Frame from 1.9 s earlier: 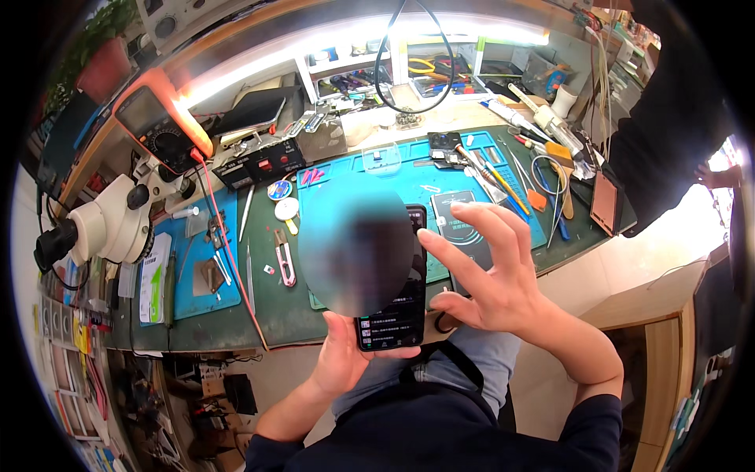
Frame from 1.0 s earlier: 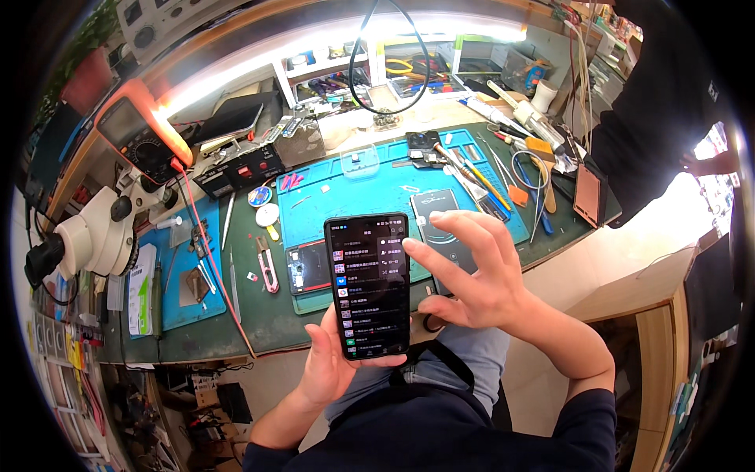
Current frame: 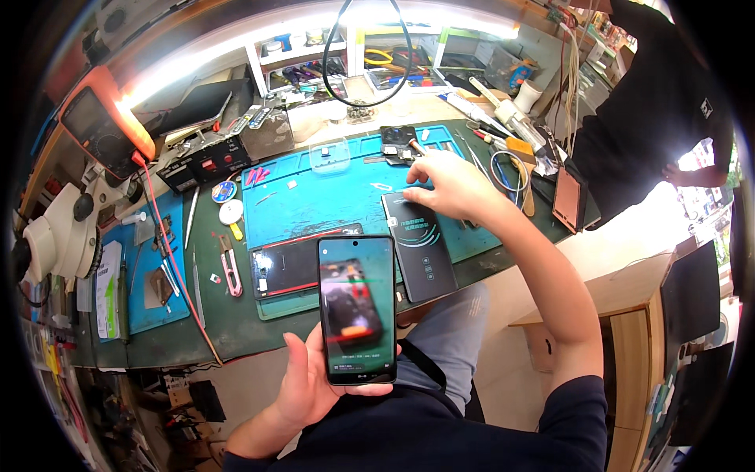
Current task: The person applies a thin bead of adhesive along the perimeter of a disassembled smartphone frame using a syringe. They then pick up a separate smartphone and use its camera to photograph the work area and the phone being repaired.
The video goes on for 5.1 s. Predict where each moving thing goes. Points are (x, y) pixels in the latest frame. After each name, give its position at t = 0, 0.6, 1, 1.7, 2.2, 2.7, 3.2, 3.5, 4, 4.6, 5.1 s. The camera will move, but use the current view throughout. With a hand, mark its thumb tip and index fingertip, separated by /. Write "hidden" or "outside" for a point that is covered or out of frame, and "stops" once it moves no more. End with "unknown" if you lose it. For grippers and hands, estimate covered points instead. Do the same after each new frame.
black smartphone: (357, 310) (396, 250) (401, 245) (406, 238) (410, 232) (303, 264) (305, 288) (306, 286) (344, 282) (362, 281) (371, 281)
replacement phone screen panel: (419, 245) (437, 237) (436, 241) (445, 246) (444, 245) (415, 241) (417, 232) (440, 207) (428, 230) stops
left hand: (282, 329)/(358, 306) (307, 251)/(397, 247) (314, 245)/(408, 246) unknown
right hand: (410, 196)/(417, 183) (412, 193)/(416, 186) (410, 196)/(413, 187) (410, 197)/(414, 187) (410, 191)/(413, 184) (404, 285)/(429, 211) (417, 277)/(428, 212) (465, 240)/(466, 194) (443, 239)/(447, 221) (394, 339)/(389, 262) (390, 353)/(394, 260)

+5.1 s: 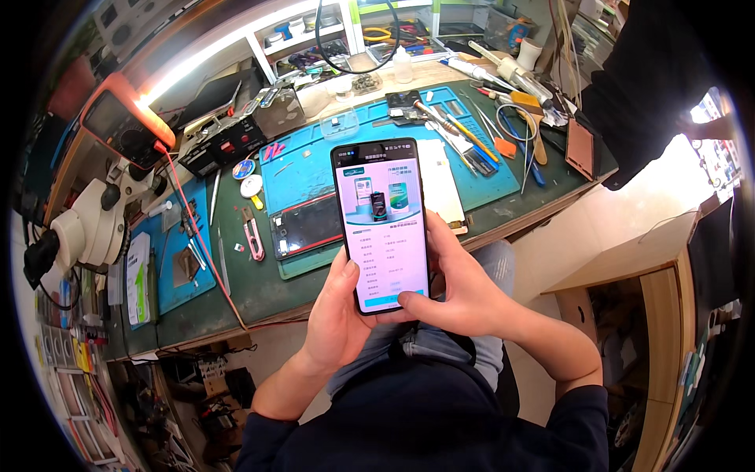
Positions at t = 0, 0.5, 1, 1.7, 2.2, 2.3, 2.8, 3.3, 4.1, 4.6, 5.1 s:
black smartphone: (382, 228) (385, 224) (395, 236) (456, 202) (456, 186) (457, 183) (446, 170) stops
left hand: (345, 255)/(380, 227) (336, 247)/(393, 231) (337, 249)/(410, 240) (464, 271)/(470, 219) (472, 260)/(470, 203) (472, 258)/(470, 201) (460, 233)/(463, 179) (460, 238)/(461, 181) (464, 234)/(456, 189) stops
right hand: (406, 299)/(404, 207) (426, 288)/(407, 203) (440, 250)/(416, 228) (500, 195)/(474, 223) (502, 179)/(485, 214) (500, 176)/(488, 212) (513, 161)/(473, 127) (505, 154)/(473, 122) (488, 178)/(488, 175) (490, 176)/(490, 175) unknown

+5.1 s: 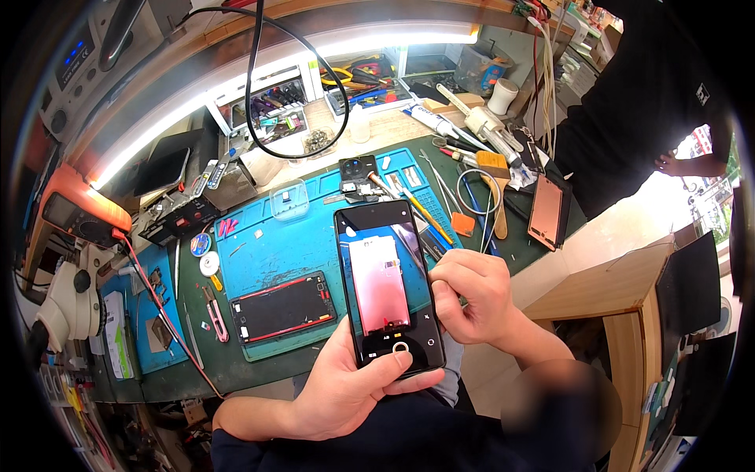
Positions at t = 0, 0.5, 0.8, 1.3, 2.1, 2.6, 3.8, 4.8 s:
left hand: (405, 356)/(400, 304) (404, 362)/(400, 304) (383, 344)/(397, 298) (368, 320)/(398, 302) (395, 349)/(401, 305) (402, 348)/(404, 299) (404, 341)/(401, 289) (406, 333)/(406, 289)

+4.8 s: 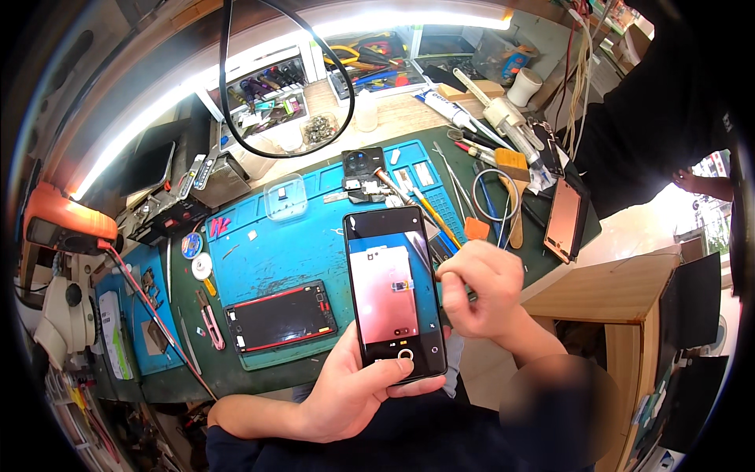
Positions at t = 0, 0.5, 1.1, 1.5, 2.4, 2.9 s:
right hand: (447, 276)/(447, 272) (428, 362)/(409, 283) (444, 283)/(451, 280) stops

